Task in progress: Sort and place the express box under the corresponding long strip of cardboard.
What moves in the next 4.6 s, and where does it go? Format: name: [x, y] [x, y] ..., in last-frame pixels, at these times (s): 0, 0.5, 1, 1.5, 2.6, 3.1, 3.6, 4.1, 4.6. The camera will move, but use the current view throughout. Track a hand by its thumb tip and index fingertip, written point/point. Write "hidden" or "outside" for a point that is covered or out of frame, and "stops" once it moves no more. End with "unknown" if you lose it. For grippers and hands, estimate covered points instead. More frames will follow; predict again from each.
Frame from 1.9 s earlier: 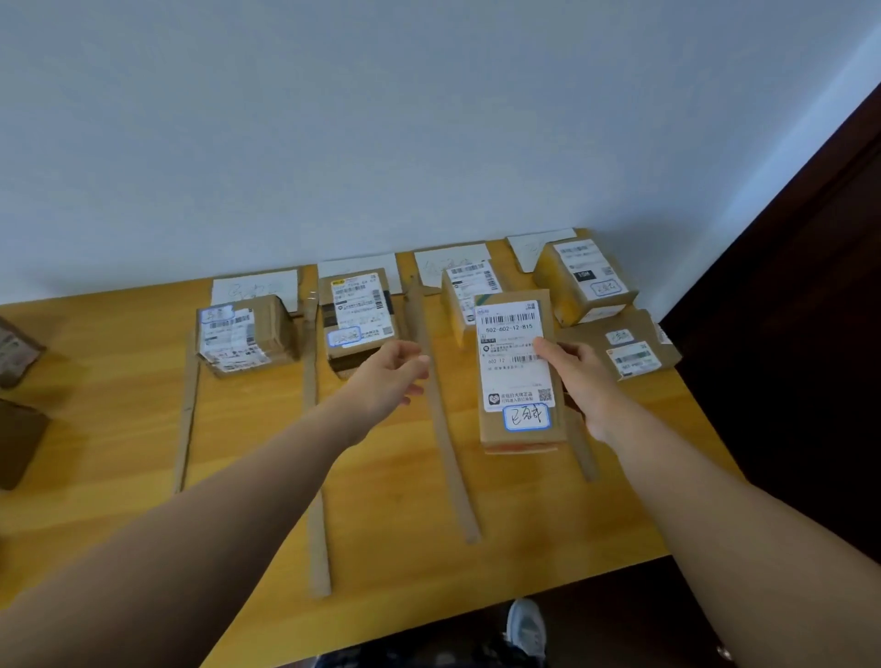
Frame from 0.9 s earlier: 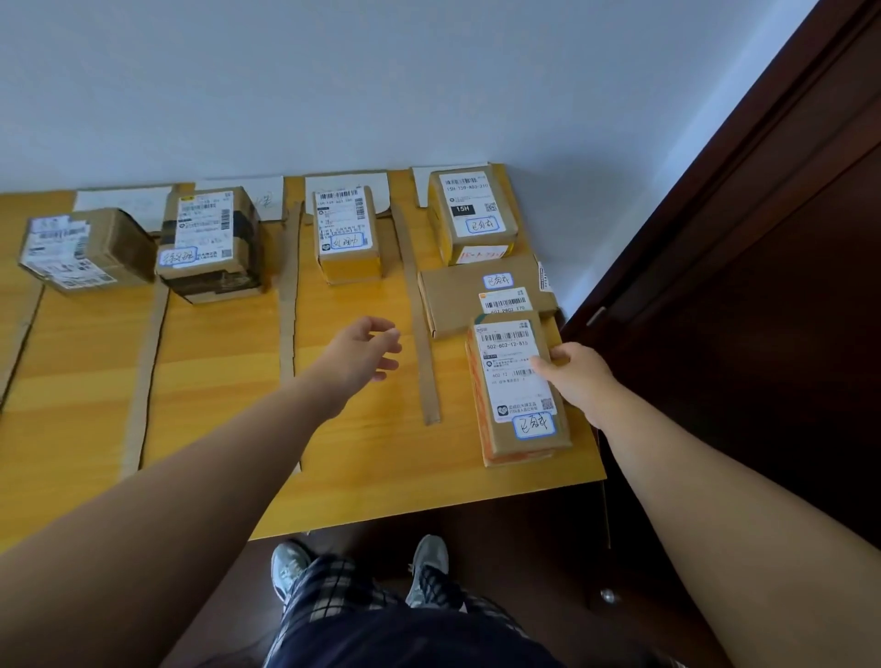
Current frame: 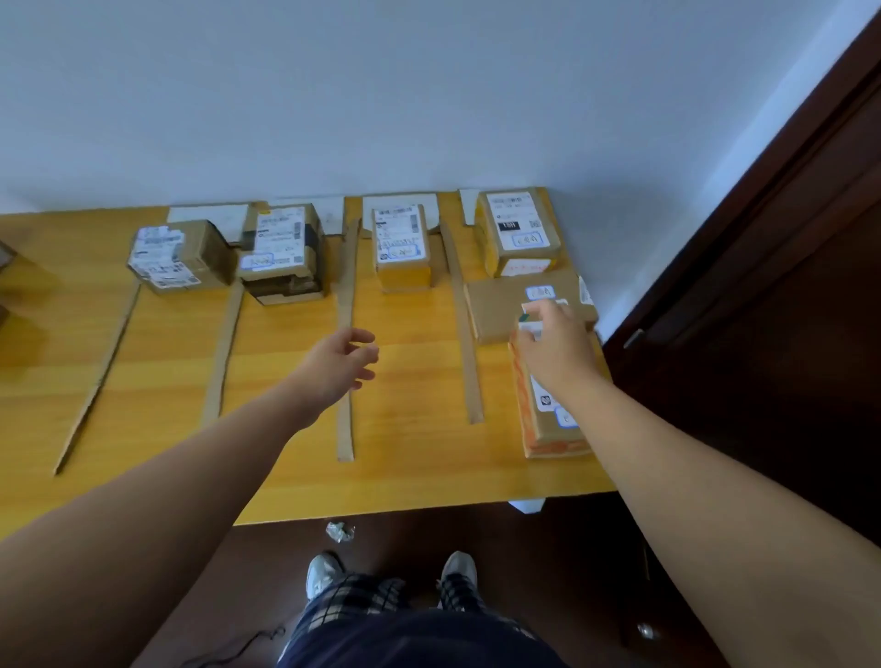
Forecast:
brown cardboard box with 15H label: outside outside outside outside [53, 323] [17, 238] outside [8, 228] [131, 254]
left hand: [375, 342]/[376, 338] [89, 343]/[106, 341] outside outside outside outside outside outside outside/[14, 248]
right hand: [527, 326]/[527, 304] [284, 313]/[290, 296] [98, 309]/[93, 312] outside outside/[19, 325] outside outside outside [63, 236]/[96, 248]

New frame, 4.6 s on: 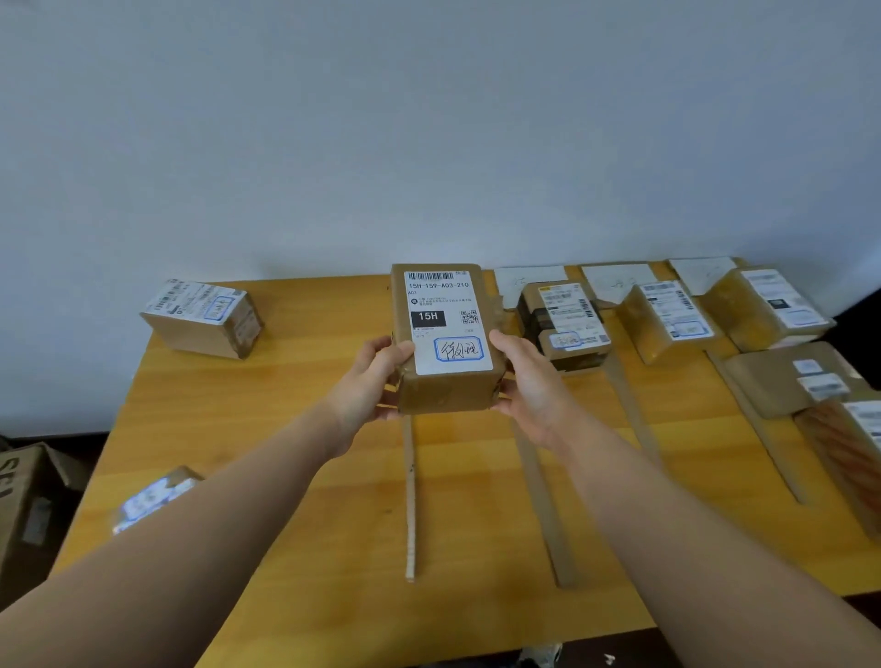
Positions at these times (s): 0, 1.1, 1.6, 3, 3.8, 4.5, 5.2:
brown cardboard box with 15H label: [445, 335] [592, 424] [586, 413] stops
narrow cardboard box with full white label: [202, 318] [202, 318] [202, 318] [202, 318] [219, 312] [260, 298] [295, 296]
left hand: [411, 343]/[405, 341] [536, 415]/[528, 416] [530, 405]/[522, 407] [211, 360]/[214, 356] [211, 302]/[177, 296] [230, 282]/[207, 267] [266, 285]/[270, 290]
right hand: [485, 333]/[481, 340] [616, 405]/[620, 404] [607, 390]/[617, 389] [313, 359]/[316, 353] [274, 308]/[283, 306] [261, 295]/[285, 309] [305, 294]/[327, 301]

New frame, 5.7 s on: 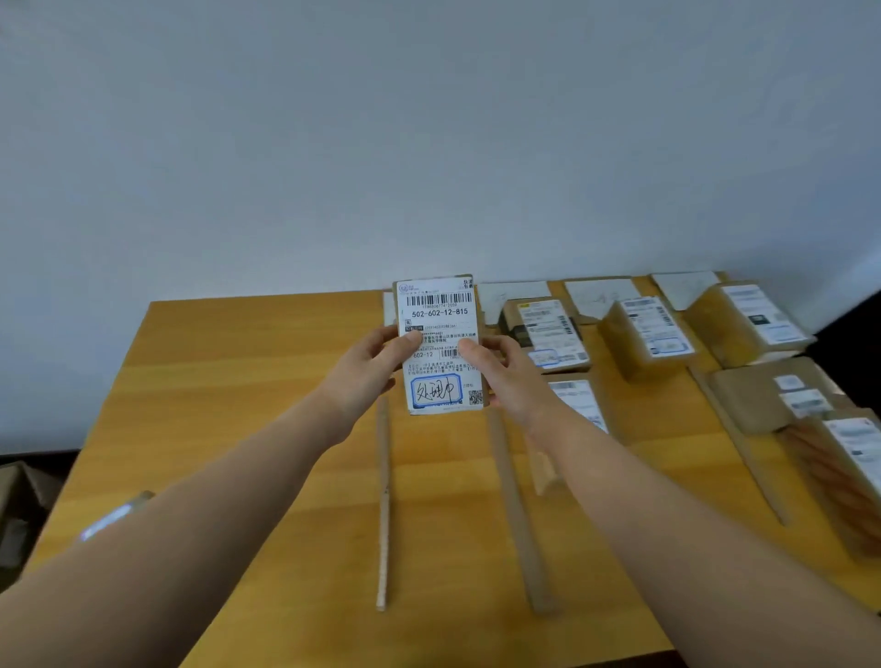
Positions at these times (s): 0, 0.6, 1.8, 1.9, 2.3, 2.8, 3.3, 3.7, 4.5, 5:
narrow cardboard box with full white label: [439, 344] [652, 343] [698, 421] [695, 417] [684, 409] stops
small cardboard box with handwritten number: [118, 516] [118, 516] [118, 516] [118, 516] [118, 516] [118, 516] [118, 516] [118, 516] [143, 561] [250, 538]
left hand: [421, 333]/[417, 332] [571, 364]/[570, 363] [635, 379]/[638, 380] [638, 379]/[639, 380] [628, 381]/[629, 380] [602, 390]/[603, 390] [538, 380]/[536, 376] [312, 438]/[317, 423] [145, 584]/[122, 566] [223, 569]/[199, 502]
right hand: [455, 341]/[466, 343] [679, 333]/[661, 351] [722, 410]/[717, 423] [717, 403]/[716, 420] [704, 393]/[717, 414] [708, 384]/[725, 392] [655, 373]/[652, 358] [462, 437]/[464, 414] [281, 575]/[282, 568] [316, 577]/[312, 570]

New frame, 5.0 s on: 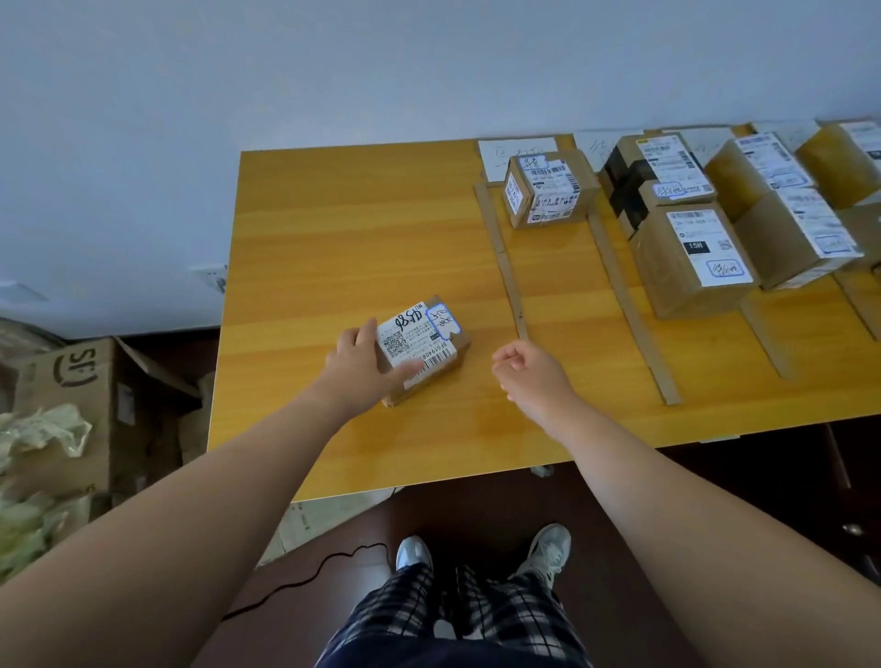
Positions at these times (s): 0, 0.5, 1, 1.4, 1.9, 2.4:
small cardboard box with handwritten number: [418, 347] [444, 289] [519, 241] [529, 258] [583, 249] [577, 268]
left hand: [417, 361]/[370, 316] [453, 350]/[396, 280] [470, 245]/[465, 267] [479, 243]/[474, 252] [520, 234]/[516, 240] [517, 248]/[512, 254]
right hand: [500, 365]/[491, 363] [504, 305]/[513, 307] [550, 219]/[531, 221] [561, 237]/[541, 244] [609, 215]/[606, 218] [597, 241]/[591, 247]

